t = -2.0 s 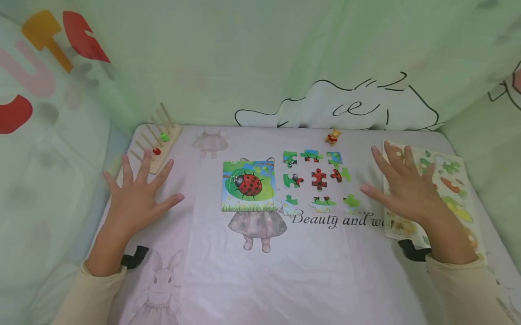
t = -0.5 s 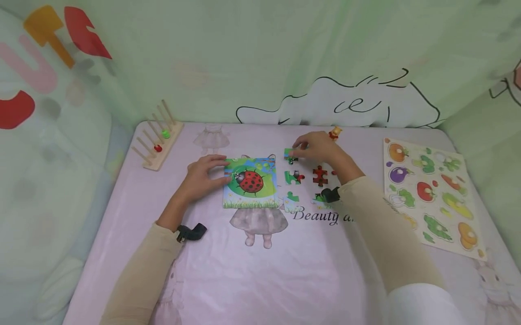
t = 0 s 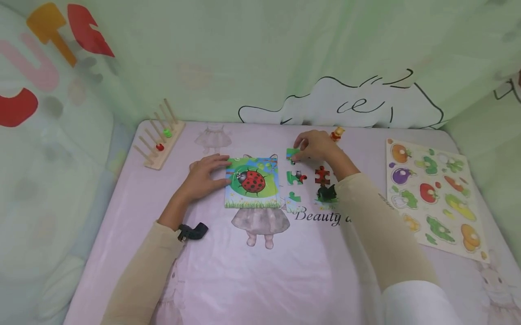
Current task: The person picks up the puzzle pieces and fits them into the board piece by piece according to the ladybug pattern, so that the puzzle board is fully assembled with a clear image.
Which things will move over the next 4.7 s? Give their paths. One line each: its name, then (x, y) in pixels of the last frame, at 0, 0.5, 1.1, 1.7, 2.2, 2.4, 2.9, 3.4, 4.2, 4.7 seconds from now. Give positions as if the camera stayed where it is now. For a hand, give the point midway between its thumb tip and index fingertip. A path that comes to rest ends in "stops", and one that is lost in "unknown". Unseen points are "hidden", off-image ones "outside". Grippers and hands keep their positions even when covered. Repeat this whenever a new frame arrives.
green corner puzzle piece with ladybug head: (292, 155) (292, 155) (288, 156) (272, 160) (257, 165) (250, 165) (239, 167) stops
right hand: (307, 153) (307, 155) (302, 149) (288, 154) (275, 159) (270, 160) (259, 162) stops

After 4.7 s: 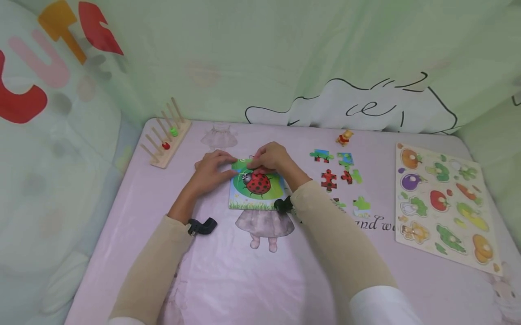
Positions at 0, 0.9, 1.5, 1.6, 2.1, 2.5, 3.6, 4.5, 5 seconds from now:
right hand: (263, 166) (264, 165) (263, 165) (264, 165) (263, 165) (264, 166) (284, 156) (330, 146) (339, 151)

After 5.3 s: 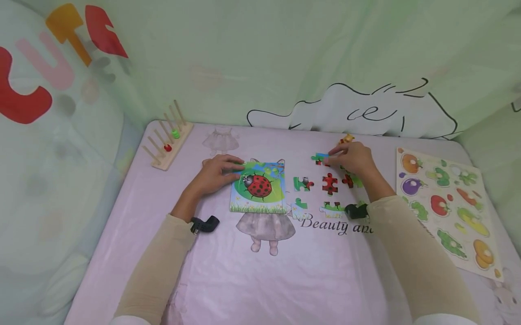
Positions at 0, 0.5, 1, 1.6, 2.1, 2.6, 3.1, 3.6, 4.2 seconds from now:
blue, green and red edge puzzle piece: (322, 159) (321, 159) (322, 158) (320, 157) (311, 158) (300, 163) (287, 166) (276, 167) (266, 168)
right hand: (339, 157) (338, 159) (339, 159) (337, 160) (326, 159) (316, 159) (303, 162) (295, 164) (286, 165)

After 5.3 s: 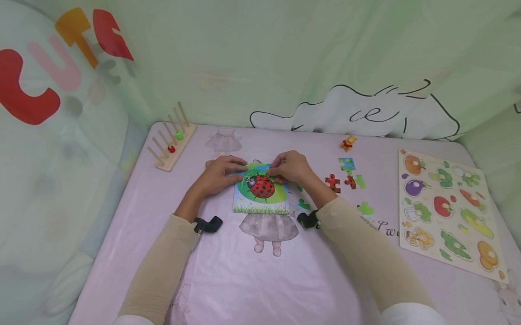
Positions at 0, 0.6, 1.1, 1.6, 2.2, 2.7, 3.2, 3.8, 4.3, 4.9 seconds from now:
left hand: (258, 173) (258, 173) (261, 170) (261, 170) (269, 170) stops
right hand: (282, 172) (282, 173) (284, 173) (283, 173) (282, 173) (281, 174) (281, 174) (282, 174) (282, 173) (310, 168)

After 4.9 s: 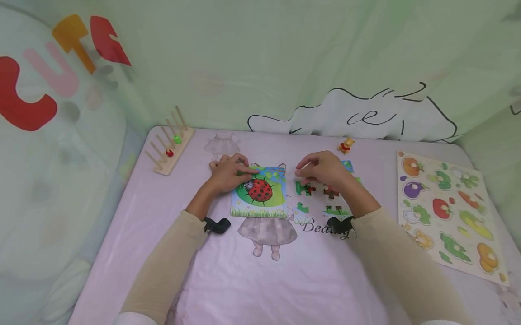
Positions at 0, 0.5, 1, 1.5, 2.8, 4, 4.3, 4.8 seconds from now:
blue and green corner puzzle piece: (347, 165) (345, 166) (344, 167) (345, 167) (346, 167) (329, 167) (314, 170) (295, 174)
right hand: (308, 171) (342, 166) (362, 167) (362, 166) (362, 166) (345, 160) (331, 163) (312, 169)

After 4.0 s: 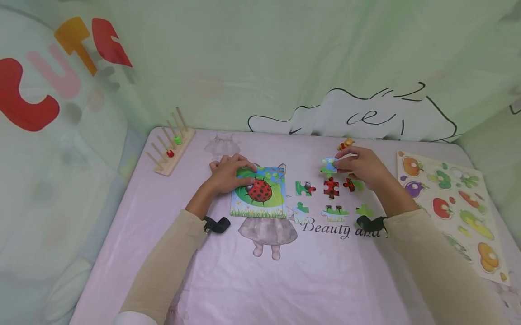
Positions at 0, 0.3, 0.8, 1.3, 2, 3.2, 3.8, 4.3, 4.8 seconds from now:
blue and green corner puzzle piece: (329, 167) (314, 169) (295, 174) (280, 176) (274, 175) stops
left hand: (268, 176) (268, 176) (268, 176) (268, 176) (268, 176) (271, 175) (279, 175) stops
right hand: (345, 160) (331, 163) (312, 169) (300, 172) (292, 173) stops

